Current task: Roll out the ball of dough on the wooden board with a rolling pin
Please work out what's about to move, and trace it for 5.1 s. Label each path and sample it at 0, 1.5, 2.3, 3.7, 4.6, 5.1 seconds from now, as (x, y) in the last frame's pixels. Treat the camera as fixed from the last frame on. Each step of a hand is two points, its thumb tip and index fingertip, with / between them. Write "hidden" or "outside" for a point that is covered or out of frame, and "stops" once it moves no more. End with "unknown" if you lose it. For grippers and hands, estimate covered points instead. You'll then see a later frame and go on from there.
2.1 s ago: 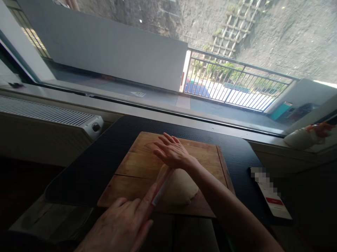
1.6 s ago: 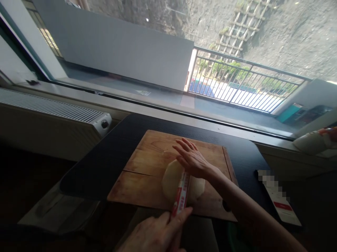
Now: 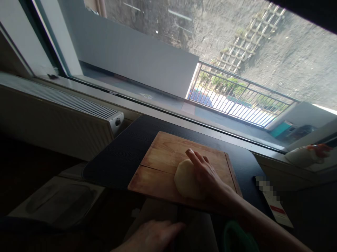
wooden rolling pin with label: hidden (194, 165) (197, 163) (195, 167) (197, 181) (197, 176)
right hand: (196, 166)/(187, 151) (212, 184)/(207, 168) (211, 169)/(209, 160) (207, 165)/(207, 155) (214, 200)/(213, 180) (209, 174)/(206, 162)

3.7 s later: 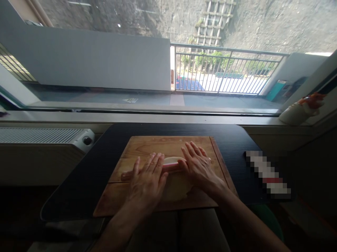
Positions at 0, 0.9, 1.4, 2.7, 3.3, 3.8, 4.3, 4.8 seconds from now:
wooden rolling pin with label: (168, 167) (169, 184) (170, 177) (171, 187) (168, 187) (163, 184) (157, 173) (161, 168)
left hand: (166, 175)/(165, 158) (151, 203)/(155, 179) (149, 213)/(158, 189) (148, 225)/(156, 199) (144, 219)/(147, 191) (136, 209)/(141, 185) (138, 191)/(142, 173) (145, 183)/(149, 166)
right hand: (181, 161)/(183, 148) (192, 200)/(187, 178) (183, 172)/(182, 157) (176, 176)/(176, 160) (177, 186)/(176, 166) (165, 182)/(170, 162) (169, 160)/(170, 150) unknown

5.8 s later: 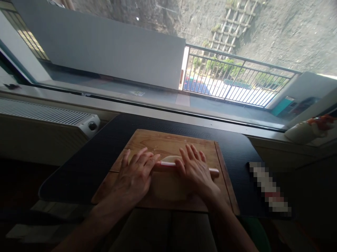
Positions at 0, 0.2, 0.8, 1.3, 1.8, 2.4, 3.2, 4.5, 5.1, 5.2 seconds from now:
wooden rolling pin with label: (170, 166) (169, 164) (168, 164) (172, 161) (179, 163) (179, 159) (172, 177) (163, 185) (161, 185) (160, 178)
left hand: (149, 169)/(160, 156) (150, 169)/(161, 156) (152, 171)/(159, 156) (153, 162)/(162, 151) (173, 158)/(172, 145) (178, 156)/(178, 147) (156, 182)/(163, 168) (136, 210)/(144, 186) (136, 198)/(144, 177) (138, 189)/(143, 169)
right hand: (177, 161)/(180, 149) (177, 151)/(180, 143) (175, 148)/(178, 140) (188, 153)/(190, 145) (197, 161)/(199, 151) (201, 155)/(201, 146) (195, 189)/(193, 169) (170, 180)/(171, 160) (172, 199)/(174, 172) (168, 174)/(172, 156)

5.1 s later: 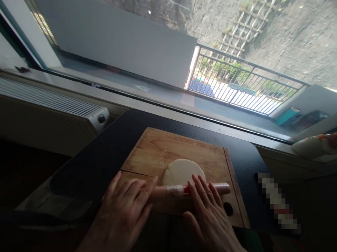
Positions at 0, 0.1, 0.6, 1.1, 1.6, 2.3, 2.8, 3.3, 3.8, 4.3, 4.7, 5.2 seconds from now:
wooden rolling pin with label: (175, 190) (174, 183) (180, 185) (196, 155) (221, 159) (221, 156) (207, 158) (204, 160) (202, 156) (205, 160) (198, 159) (205, 163)
flattened round of dough: (183, 180) (183, 180) (183, 180) (182, 182) (179, 180) (182, 177) (188, 162) stops
wooden cutting board: (181, 172) (181, 172) (181, 172) (181, 172) (181, 172) (181, 169) (185, 156) stops
left hand: (149, 202)/(158, 180) (151, 193)/(157, 172) (155, 212)/(173, 200) (193, 169)/(195, 165) (197, 153)/(191, 154) (174, 207)/(190, 176) (186, 153)/(188, 141) (186, 160)/(189, 151) (172, 160)/(174, 151) (173, 162)/(175, 151) (201, 144)/(200, 141) (211, 149)/(207, 149)
right hand: (186, 206)/(187, 178) (182, 180)/(185, 161) (181, 180)/(184, 160) (209, 165)/(204, 159) (228, 172)/(225, 168) (230, 168)/(229, 162) (225, 163)/(220, 158) (200, 157)/(204, 146) (201, 153)/(204, 145) (203, 153)/(206, 145) (199, 174)/(201, 157) (216, 200)/(211, 179)

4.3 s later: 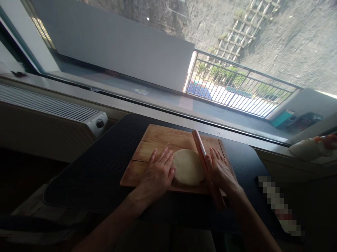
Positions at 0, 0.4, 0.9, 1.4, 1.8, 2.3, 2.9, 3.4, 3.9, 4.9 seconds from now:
wooden rolling pin with label: (206, 164) (199, 163) (206, 167) (212, 168) (203, 176) (191, 188) (183, 188) (182, 192) (183, 182) (162, 157)
left hand: (174, 167)/(175, 156) (202, 148)/(201, 145) (212, 153)/(208, 153) (221, 156)/(215, 157) (189, 171)/(193, 158) (167, 196)/(176, 183) (158, 190)/(167, 176) (158, 190)/(167, 176) (163, 179)/(170, 167) (160, 171)/(157, 157)
right hand: (204, 157)/(207, 149) (200, 179)/(202, 161) (218, 206)/(213, 185) (221, 195)/(220, 176) (235, 196)/(225, 181) (224, 196)/(216, 184) (216, 201)/(209, 188) (213, 204)/(207, 191) (212, 199)/(207, 186) (209, 143)/(204, 138)

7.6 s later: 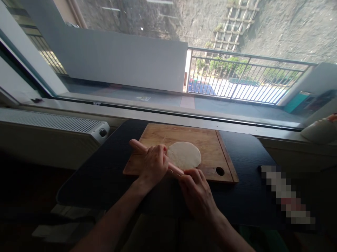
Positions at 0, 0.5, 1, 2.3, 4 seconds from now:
wooden rolling pin with label: (165, 165) (166, 173) (173, 172) (177, 139) (203, 153)
left hand: (162, 159)/(166, 156) (168, 162)/(171, 158) (168, 169)/(165, 167) (170, 146)/(170, 140) unknown
right hand: (184, 188)/(180, 190) (190, 188)/(187, 192) (203, 184)/(201, 184) (204, 146)/(201, 141) (207, 170)/(208, 167)

